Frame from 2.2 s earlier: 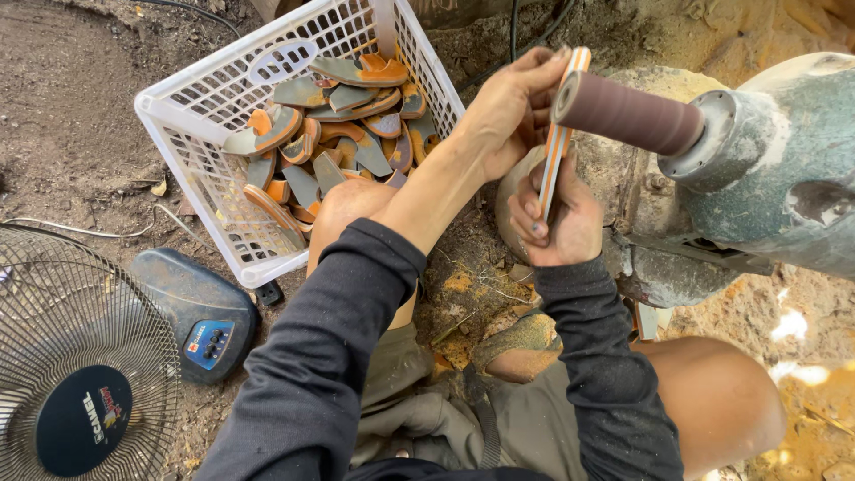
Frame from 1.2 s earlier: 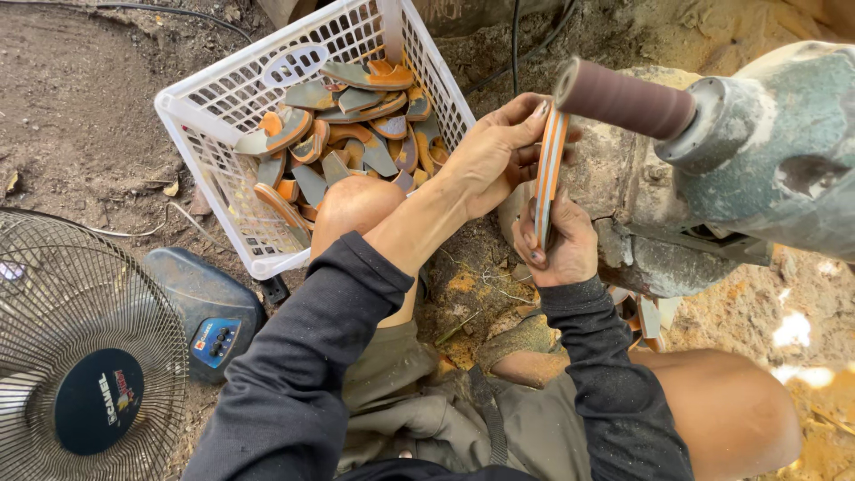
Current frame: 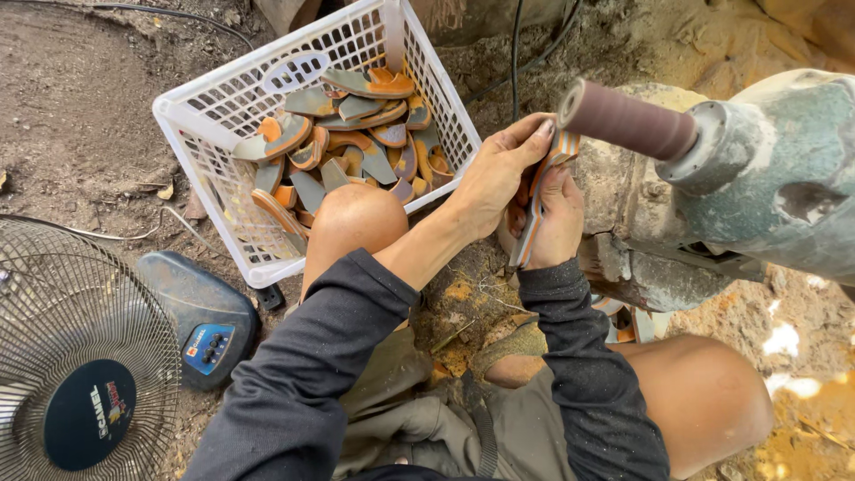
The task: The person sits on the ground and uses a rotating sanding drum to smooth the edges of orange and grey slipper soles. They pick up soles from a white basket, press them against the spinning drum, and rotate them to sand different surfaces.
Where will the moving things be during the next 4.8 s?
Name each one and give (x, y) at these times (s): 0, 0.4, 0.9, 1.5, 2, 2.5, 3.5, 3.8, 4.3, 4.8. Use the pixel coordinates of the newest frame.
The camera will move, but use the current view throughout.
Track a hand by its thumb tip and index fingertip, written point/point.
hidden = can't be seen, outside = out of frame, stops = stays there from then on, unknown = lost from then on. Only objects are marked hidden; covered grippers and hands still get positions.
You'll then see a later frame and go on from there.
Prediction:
curved orange and grey sole piece: (541, 184) (540, 180) (538, 192) (572, 90) (594, 68) (593, 77) (572, 138) (561, 156) (569, 142) (559, 190)
left hand: (545, 130)/(567, 119) (553, 110)/(571, 99) (545, 143)/(565, 137) (540, 120)/(559, 114) (566, 84)/(584, 76) (562, 110)/(580, 100) (559, 115)/(580, 112) (551, 136)/(569, 141) (557, 120)/(577, 121) (546, 171)/(562, 168)
right hand: (566, 165)/(533, 178) (571, 146)/(537, 159) (565, 175)/(525, 190) (523, 171)/(524, 175) (540, 136)/(532, 154) (540, 162)/(538, 169) (554, 175)/(575, 185) (557, 191)/(577, 202) (553, 170)/(577, 180) (576, 223)/(586, 236)

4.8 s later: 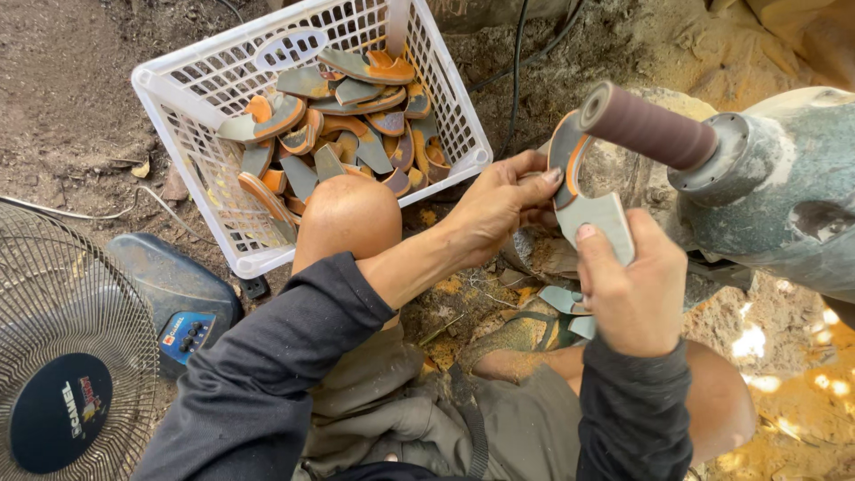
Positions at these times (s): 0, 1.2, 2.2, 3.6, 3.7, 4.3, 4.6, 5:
curved orange and grey sole piece: (569, 194) (581, 128) (574, 147) (569, 175) (571, 163) (584, 128) (572, 153) (556, 194)
left hand: (555, 174)/(569, 171) (577, 88)/(597, 92) (559, 117)/(581, 120) (549, 143)/(569, 143) (553, 132)/(574, 135) (585, 81)/(602, 82) (558, 124)/(572, 129) (535, 164)/(547, 171)
right hand: (587, 228)/(595, 240) (574, 159)/(575, 153) (587, 188)/(583, 178) (587, 209)/(580, 201) (589, 199)/(583, 189) (579, 158)/(581, 153) (583, 193)/(582, 184) (578, 230)/(569, 219)

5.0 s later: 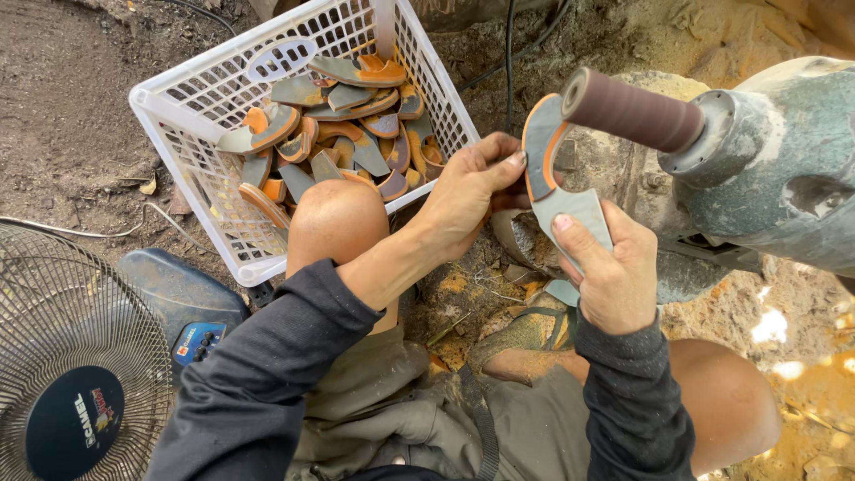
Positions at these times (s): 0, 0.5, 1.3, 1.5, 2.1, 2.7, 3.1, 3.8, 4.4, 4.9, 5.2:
curved orange and grey sole piece: (542, 184) (570, 120) (543, 181) (545, 162) (567, 136) (567, 144) (568, 132) (568, 131) (567, 129) (584, 139) (585, 140)
left hand: (519, 155)/(533, 161) (562, 87)/(580, 79) (519, 128)/(535, 133) (552, 65)/(565, 81) (567, 6)/outside (580, 46)/(597, 59) outside (555, 13)/(586, 22) (551, 10)/(585, 13) (565, 38)/(595, 40) (573, 20)/(603, 20)
right hand: (565, 220)/(556, 209) (570, 153)/(582, 142) (549, 216)/(557, 215) (572, 192)/(546, 204) (579, 163)/(552, 133) (573, 185)/(543, 162) (578, 151)/(554, 130) (586, 157)/(558, 122) (583, 153)/(554, 127) (596, 172)/(573, 138) (605, 161)/(584, 131)

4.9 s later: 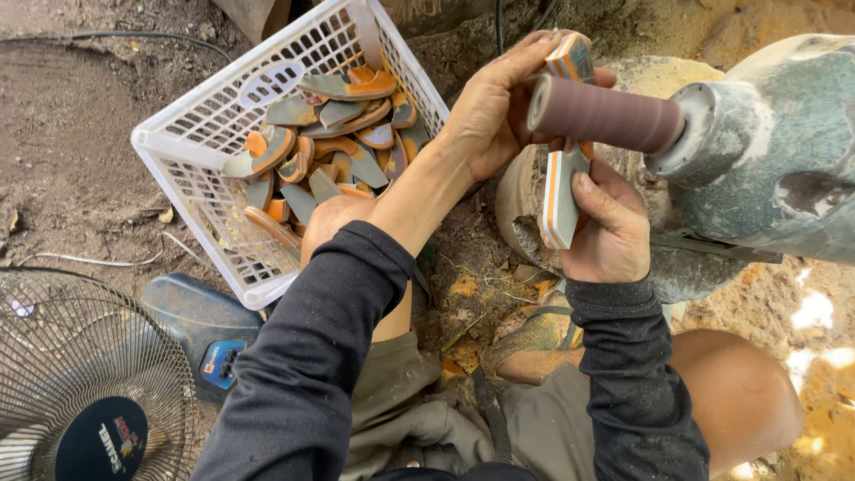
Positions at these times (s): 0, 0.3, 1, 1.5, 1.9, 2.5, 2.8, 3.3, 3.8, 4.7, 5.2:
curved orange and grey sole piece: (570, 144) (571, 146) (571, 160) (568, 181) (566, 165) (563, 184) (560, 204) (577, 145) (571, 151) (566, 141) (551, 214)
left hand: (537, 41)/(572, 38) (542, 22)/(577, 17) (564, 52)/(589, 69) (560, 83)/(601, 99) (567, 58)/(589, 73) (568, 88)/(602, 111) (566, 105)/(603, 120) (559, 25)/(592, 31) (563, 39)/(592, 39) (565, 9)/(585, 6) (559, 121)/(595, 137)
right hand: (584, 179)/(560, 142) (594, 167)/(571, 135) (569, 201)/(561, 151) (565, 212)/(549, 174) (567, 195)/(550, 157) (559, 214)/(547, 178) (558, 226)/(546, 187) (592, 177)/(573, 144) (578, 185)/(563, 144) (579, 169)/(547, 144) (523, 241)/(534, 203)

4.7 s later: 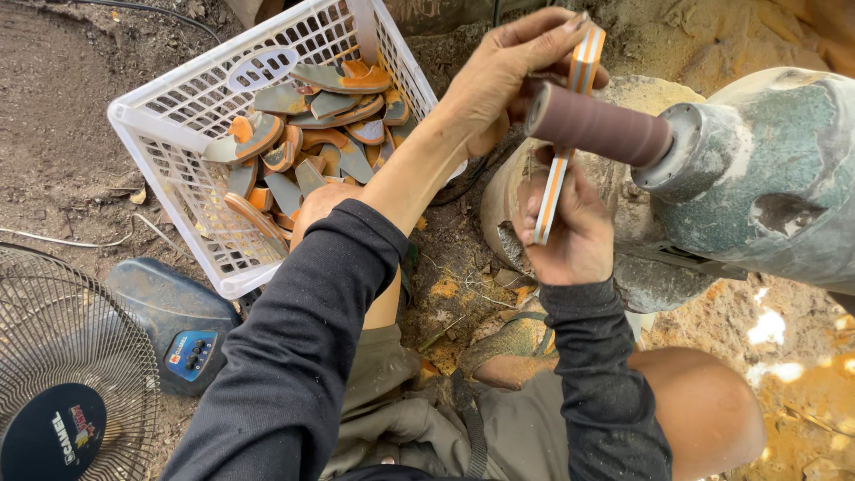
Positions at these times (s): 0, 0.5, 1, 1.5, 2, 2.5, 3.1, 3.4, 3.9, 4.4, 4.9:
curved orange and grey sole piece: (562, 152) (543, 221) (531, 220) (538, 208) (548, 194) (547, 215) (583, 94) (612, 91) (618, 85) (618, 85) (593, 92)
left hand: (570, 30)/(588, 29) (556, 133)/(588, 151) (546, 157)/(565, 157) (552, 138)/(571, 137) (566, 127)/(575, 125) (560, 165)/(586, 161) (547, 135)/(562, 128) (567, 121)/(577, 118) (576, 102)/(589, 98) (571, 108)/(585, 108) (553, 132)/(570, 131)
right hand: (573, 180)/(544, 154) (515, 245)/(527, 209) (558, 204)/(516, 218) (575, 187)/(524, 205) (589, 158)/(539, 182) (580, 203)/(532, 206) (526, 181)/(528, 185) (533, 159)/(537, 173) (534, 148)/(537, 156) (532, 153)/(538, 166) (519, 190)/(525, 186)

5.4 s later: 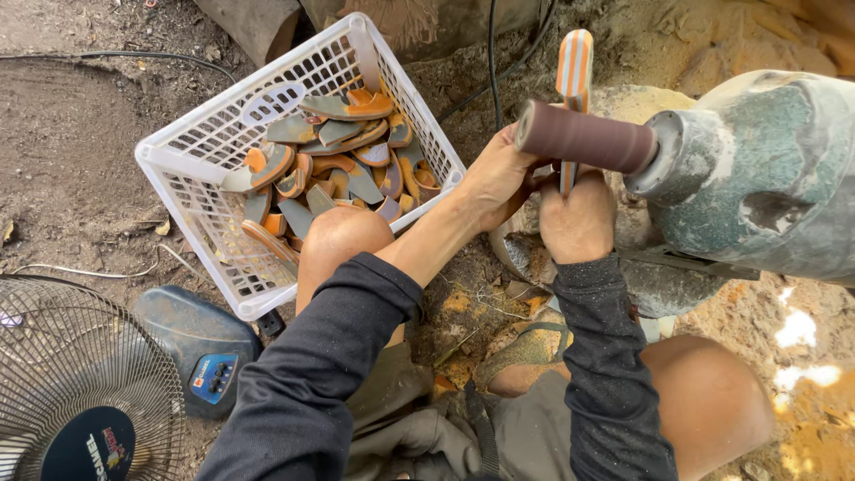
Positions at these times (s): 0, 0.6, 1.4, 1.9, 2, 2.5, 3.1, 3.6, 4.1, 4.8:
curved orange and grey sole piece: (574, 102) (580, 100) (540, 182) (556, 196) (557, 194) (569, 162) (572, 161) (555, 188) (565, 168) (572, 164)
left hand: (563, 132)/(569, 132) (561, 138)/(571, 143) (489, 119)/(503, 133) (533, 148)/(543, 124) (551, 136)/(560, 131) (564, 119)/(573, 98) (560, 117)/(573, 95) (548, 143)/(562, 132) (562, 126)/(571, 121) (567, 122)/(572, 97)
right hand: (551, 182)/(546, 173) (554, 183)/(555, 167) (589, 208)/(574, 204) (526, 220)/(531, 220) (522, 206)/(525, 220) (534, 177)/(533, 193) (535, 176)/(534, 194) (519, 207)/(519, 230) (531, 183)/(525, 197) (534, 175)/(530, 180)

